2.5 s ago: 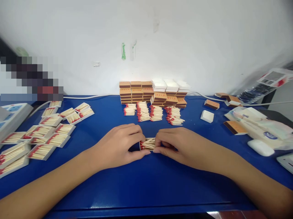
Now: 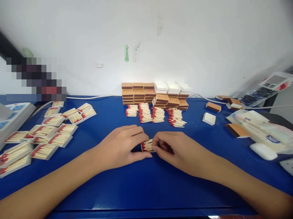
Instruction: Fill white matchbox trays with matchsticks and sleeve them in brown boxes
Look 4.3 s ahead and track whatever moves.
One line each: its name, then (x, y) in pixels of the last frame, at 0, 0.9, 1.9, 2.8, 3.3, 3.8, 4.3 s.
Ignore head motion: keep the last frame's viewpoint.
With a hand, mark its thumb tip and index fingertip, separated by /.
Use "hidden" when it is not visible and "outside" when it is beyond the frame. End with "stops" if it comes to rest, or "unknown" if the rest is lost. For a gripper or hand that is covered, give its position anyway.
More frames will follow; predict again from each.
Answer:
right hand: (156, 148)/(158, 152) (158, 143)/(157, 146) (159, 138)/(162, 141) (157, 139)/(157, 143) (157, 138)/(159, 142) (157, 141)/(155, 144) (157, 148)/(152, 154)

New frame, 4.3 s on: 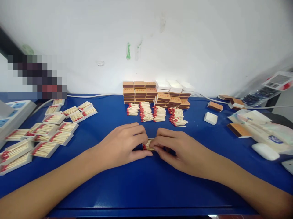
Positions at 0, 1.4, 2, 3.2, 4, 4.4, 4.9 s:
red-tipped matchstick: hidden (181, 125) (154, 140) hidden hidden hidden hidden
red-tipped matchstick: hidden hidden hidden hidden (178, 128) (170, 130) hidden
left hand: (153, 153)/(145, 147) (150, 151)/(149, 140) (151, 150)/(145, 142) stops
right hand: (158, 147)/(153, 153) (181, 123)/(180, 128) (162, 137)/(163, 140) (174, 127)/(179, 132) (179, 126)/(184, 130) (170, 129)/(175, 133) (170, 127)/(170, 131)

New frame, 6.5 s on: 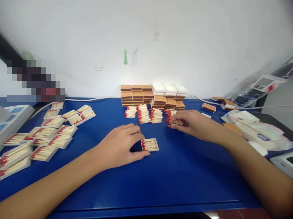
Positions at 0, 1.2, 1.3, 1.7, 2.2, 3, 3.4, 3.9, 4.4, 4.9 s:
red-tipped matchstick: (173, 126) (160, 144) (160, 143) (155, 139) hidden hidden hidden hidden hidden hidden
red-tipped matchstick: hidden (155, 134) (155, 134) (155, 134) (155, 135) (149, 142) hidden hidden hidden hidden
left hand: (149, 152)/(144, 143) (149, 150)/(143, 142) (148, 150)/(143, 142) (148, 152)/(142, 143) (149, 154)/(143, 144) (149, 151)/(143, 143) (150, 149)/(144, 143) (148, 145)/(145, 142) (148, 147)/(148, 139) (150, 151)/(146, 147)
right hand: (171, 125)/(175, 129) (163, 143)/(169, 145) (162, 141)/(169, 145) (158, 138)/(162, 141) (156, 133)/(159, 136) (156, 143)/(158, 146) (157, 143)/(158, 146) (157, 141)/(156, 144) (158, 139)/(156, 141) (158, 144)/(157, 148)

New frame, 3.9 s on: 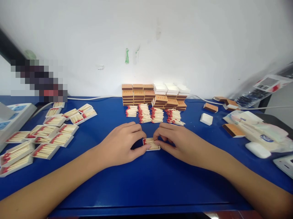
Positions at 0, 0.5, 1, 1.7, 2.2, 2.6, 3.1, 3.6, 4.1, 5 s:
left hand: (149, 145)/(145, 142) (149, 146)/(149, 138) (151, 151)/(147, 146) (150, 149)/(148, 148) (151, 149)/(149, 148) (151, 149)/(149, 147) (151, 149)/(148, 146) (150, 149)/(148, 146) (150, 146)/(148, 145) (148, 142)/(151, 138)

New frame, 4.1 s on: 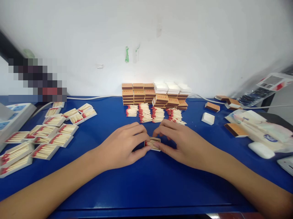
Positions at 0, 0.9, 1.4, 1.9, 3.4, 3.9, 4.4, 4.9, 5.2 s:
white tray filled with matches: (153, 144) (153, 144) (153, 143) (151, 139) (145, 124) (146, 125) (147, 125) (148, 125) (149, 127)
brown matchbox sleeve: (183, 103) (183, 103) (183, 103) (183, 103) (159, 118) (159, 120) (159, 121) (157, 122) (155, 125)
left hand: (150, 146)/(149, 145) (149, 142)/(151, 138) (153, 153)/(152, 136) (149, 146)/(147, 137) (144, 131)/(141, 123) (144, 133)/(142, 124) (146, 134)/(143, 122) (148, 126)/(144, 123) (147, 124)/(144, 124)
right hand: (157, 142)/(156, 140) (156, 142)/(155, 141) (183, 103)/(185, 106) (182, 101)/(190, 109) (162, 118)/(168, 125) (160, 119)/(166, 125) (162, 119)/(162, 116) (161, 121)/(160, 118) (159, 124)/(159, 119)

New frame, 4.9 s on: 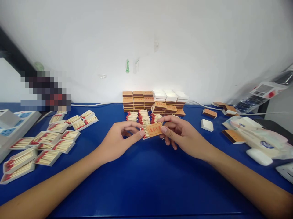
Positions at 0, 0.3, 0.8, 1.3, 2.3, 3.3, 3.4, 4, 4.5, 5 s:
white tray filled with matches: (148, 132) (148, 133) (149, 131) (151, 136) (135, 101) hidden hidden hidden hidden hidden
brown matchbox sleeve: (155, 130) (154, 132) (154, 129) (151, 135) (137, 100) (150, 94) stops
empty white matchbox tray: (207, 125) (207, 125) (207, 125) (207, 125) (207, 125) (207, 125) (207, 125) (206, 124) (163, 147) (157, 157)
left hand: (147, 132)/(144, 130) (147, 131)/(144, 130) (147, 130)/(144, 129) (149, 135)/(150, 135) (136, 106)/(132, 103) (148, 98)/(146, 95) (149, 99)/(145, 94) (135, 130)/(134, 130) (150, 153)/(151, 137) (153, 166)/(153, 154)
right hand: (160, 128)/(159, 125) (157, 132)/(158, 126) (158, 128)/(159, 124) (157, 135)/(149, 129) (167, 119)/(161, 116) (167, 120)/(165, 126) (168, 118)/(167, 124) (198, 119)/(209, 121) (170, 154)/(164, 142) (172, 128)/(184, 136)

